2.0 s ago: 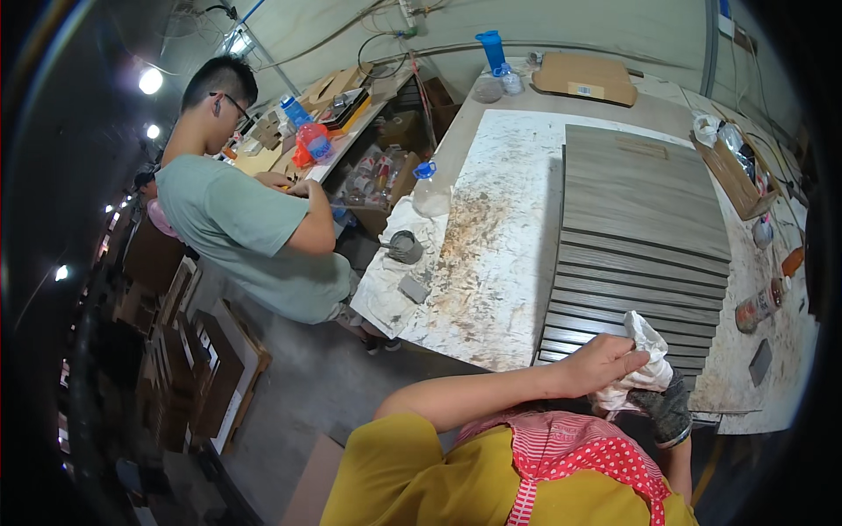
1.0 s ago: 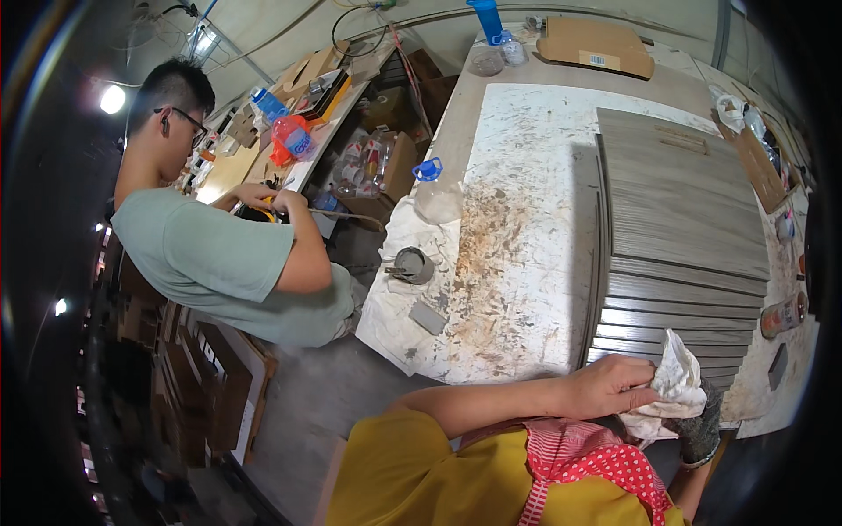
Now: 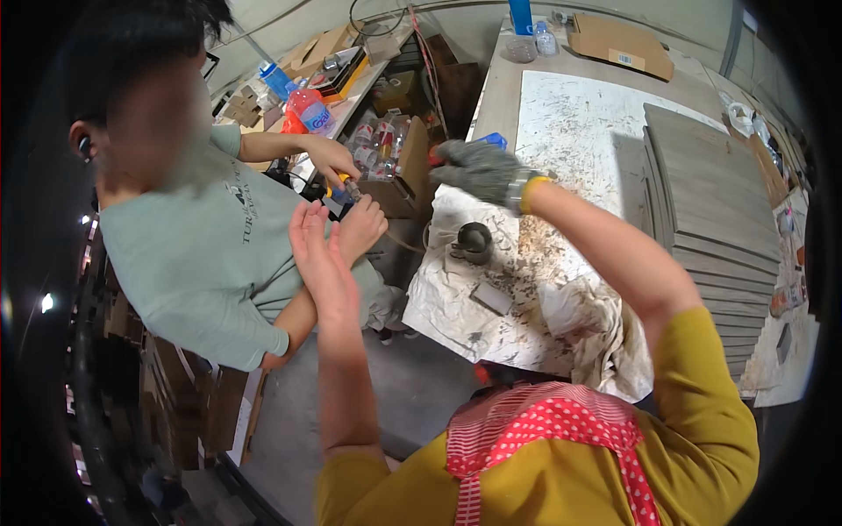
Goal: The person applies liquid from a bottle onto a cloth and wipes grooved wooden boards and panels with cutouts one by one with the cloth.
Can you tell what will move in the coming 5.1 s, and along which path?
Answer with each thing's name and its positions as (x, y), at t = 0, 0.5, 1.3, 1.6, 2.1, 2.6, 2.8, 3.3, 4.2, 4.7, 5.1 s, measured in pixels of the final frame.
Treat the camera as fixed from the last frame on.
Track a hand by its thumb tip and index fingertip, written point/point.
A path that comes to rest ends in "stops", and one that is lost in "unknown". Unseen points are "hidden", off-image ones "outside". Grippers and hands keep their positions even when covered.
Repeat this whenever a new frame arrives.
yellow air blow gun: (339, 185) (349, 201) (304, 268) (317, 382) (327, 385) (274, 375) (270, 373) (286, 393) (314, 437) (329, 432) (304, 437)
air hose with metal coupler: (395, 238) (392, 254) (387, 282) (365, 343) (379, 347) (358, 330) (340, 332) (343, 340) (387, 391) (394, 390) (364, 395)
left hand: (316, 216)/(305, 203) (320, 186)/(328, 186) (302, 349)/(276, 308) (327, 414)/(315, 388) (352, 404)/(346, 399) (304, 388)/(301, 383) (287, 380)/(285, 377) (320, 405)/(315, 391) (366, 443)/(363, 437) (378, 434)/(383, 431) (351, 437)/(363, 439)
right hand: (439, 175)/(442, 160) (336, 222)/(348, 224) (375, 303)/(369, 279) (377, 357)/(361, 340) (396, 353)/(384, 344) (365, 348)/(357, 334) (353, 351)/(345, 330) (357, 350)/(343, 336) (396, 393)/(388, 383) (401, 393)/(391, 387) (380, 404)/(370, 396)

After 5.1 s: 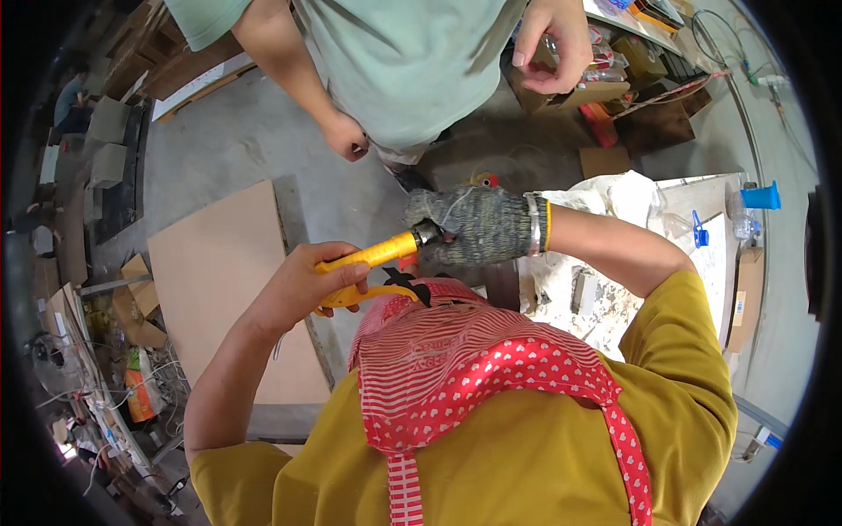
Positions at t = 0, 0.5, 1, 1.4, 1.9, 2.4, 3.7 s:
stained white cloth: (608, 322) (608, 322) (608, 322) (608, 322) (608, 322) (574, 419) outside
yellow air blow gun: (366, 259) (450, 104) (575, 52) outside hidden hidden hidden
air hose with metal coupler: (429, 233) (492, 168) (537, 121) (562, 81) hidden hidden hidden
left hand: (369, 267)/(367, 274) (374, 90)/(398, 11) (428, 241)/(470, 168) (523, 299)/(567, 294) (625, 360)/(615, 361) (599, 377)/(619, 373) (555, 525)/(560, 520)
right hand: (430, 260)/(423, 235) (471, 178)/(468, 154) (519, 122)/(526, 108) (551, 94)/(574, 72) (585, 464)/(590, 443) (550, 472)/(561, 468) outside

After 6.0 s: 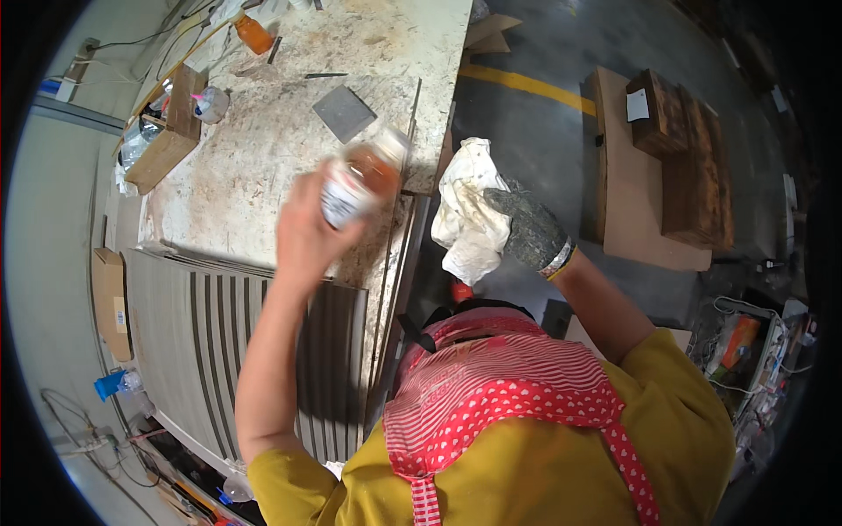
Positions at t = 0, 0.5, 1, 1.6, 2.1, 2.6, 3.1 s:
stained white cloth: (470, 210) (429, 234) (432, 238) (422, 242) (415, 248) (456, 226) (453, 244)
labelled bottle of amber liquid: (358, 181) (352, 234) (343, 238) (318, 237) (320, 247) (239, 150) (267, 183)
left hand: (353, 215)/(322, 164) (339, 258)/(344, 205) (322, 249)/(335, 210) (300, 246)/(310, 211) (310, 256)/(321, 218) (261, 152)/(229, 141) (234, 177)/(191, 157)
right hand: (487, 201)/(471, 181) (439, 220)/(429, 192) (442, 223)/(424, 197) (437, 227)/(410, 194) (424, 229)/(400, 195) (477, 228)/(462, 207) (463, 231)/(452, 210)

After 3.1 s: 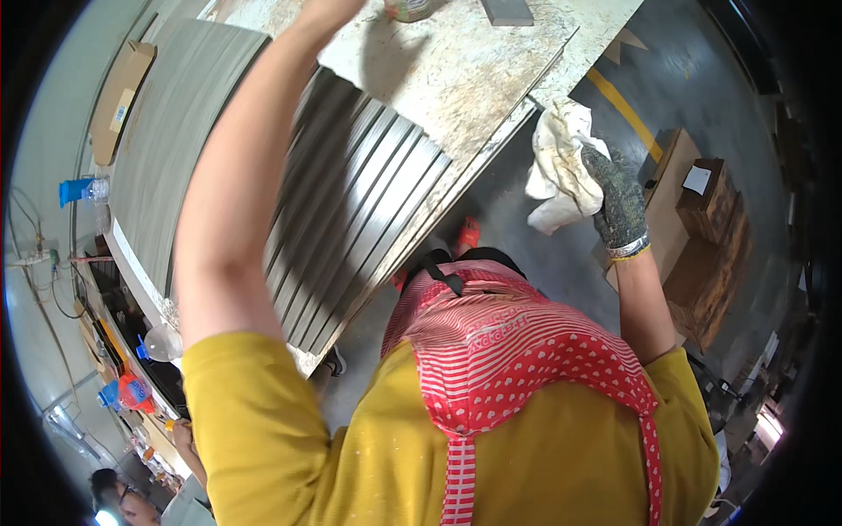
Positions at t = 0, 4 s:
stained white cloth: (563, 164) (338, 291)
left hand: outside (175, 185)/(168, 156)
right hand: (583, 157)/(577, 136) (332, 337)/(311, 321)

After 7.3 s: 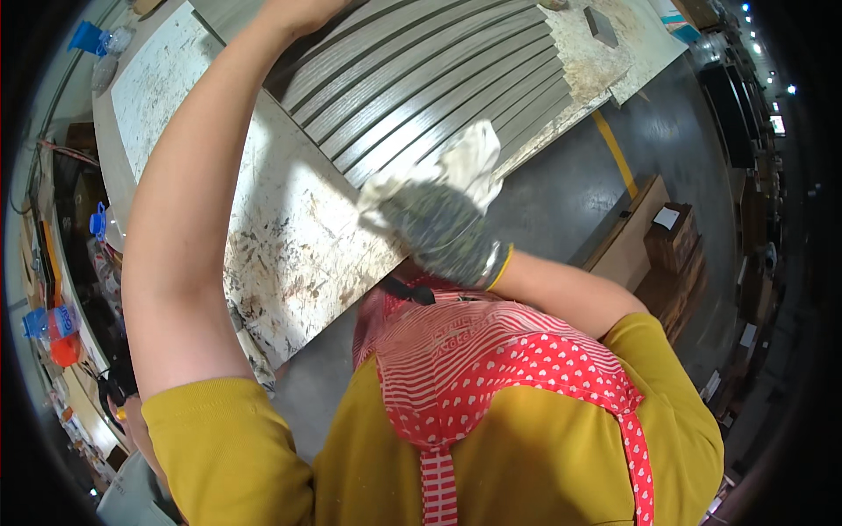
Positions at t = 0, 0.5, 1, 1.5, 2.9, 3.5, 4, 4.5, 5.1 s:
stained white cloth: (447, 171) (437, 193) (440, 199) (467, 190) (453, 202) (477, 179) (514, 137) (589, 76) (588, 58)
right hand: (396, 226)/(377, 210) (417, 239)/(409, 210) (433, 270)/(420, 240) (468, 193)/(460, 163) (473, 251)/(457, 250) (463, 213)/(438, 205) (536, 165)/(503, 159) (576, 96)/(571, 68) (612, 50)/(615, 29)

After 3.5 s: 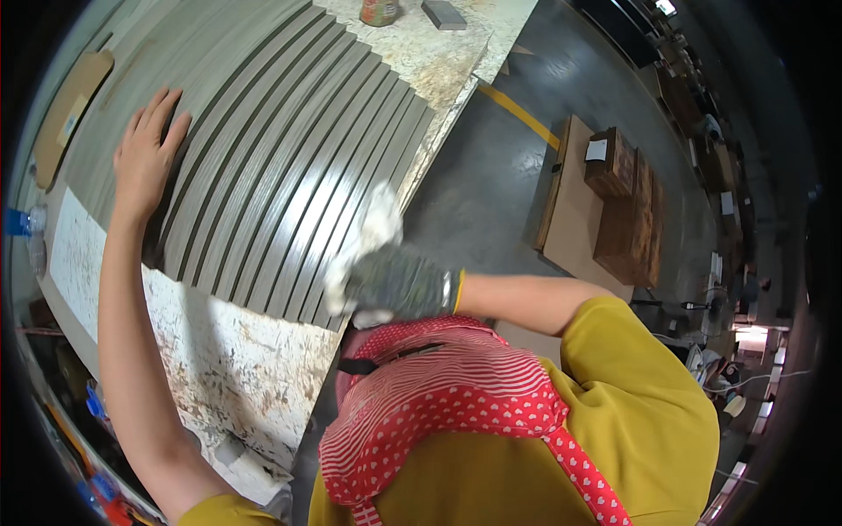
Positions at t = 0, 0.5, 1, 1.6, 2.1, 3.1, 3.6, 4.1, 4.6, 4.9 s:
stained white cloth: (362, 247) (354, 215) (429, 81) (429, 57) (440, 61) stops
grey sanding block: (229, 450) (229, 450) (229, 450) (229, 450) (229, 450) (236, 417) (243, 389) (381, 246) (405, 185) (418, 153)
left hand: (177, 126)/(166, 99) (171, 127)/(162, 100) (168, 135)/(160, 105) (171, 132)/(163, 100) (180, 121)/(162, 100) (205, 512)/(198, 502) (198, 469)/(192, 456) (155, 174)/(150, 151) (201, 181)/(184, 148) (202, 182)/(183, 149)
right hand: (366, 283)/(345, 282) (399, 217)/(363, 231) (428, 105)/(411, 80) (451, 34)/(445, 10) (441, 87)/(427, 81) (252, 457)/(219, 448) (284, 386)/(257, 378) (403, 263)/(387, 228) (420, 197)/(405, 177) (433, 168)/(421, 146)

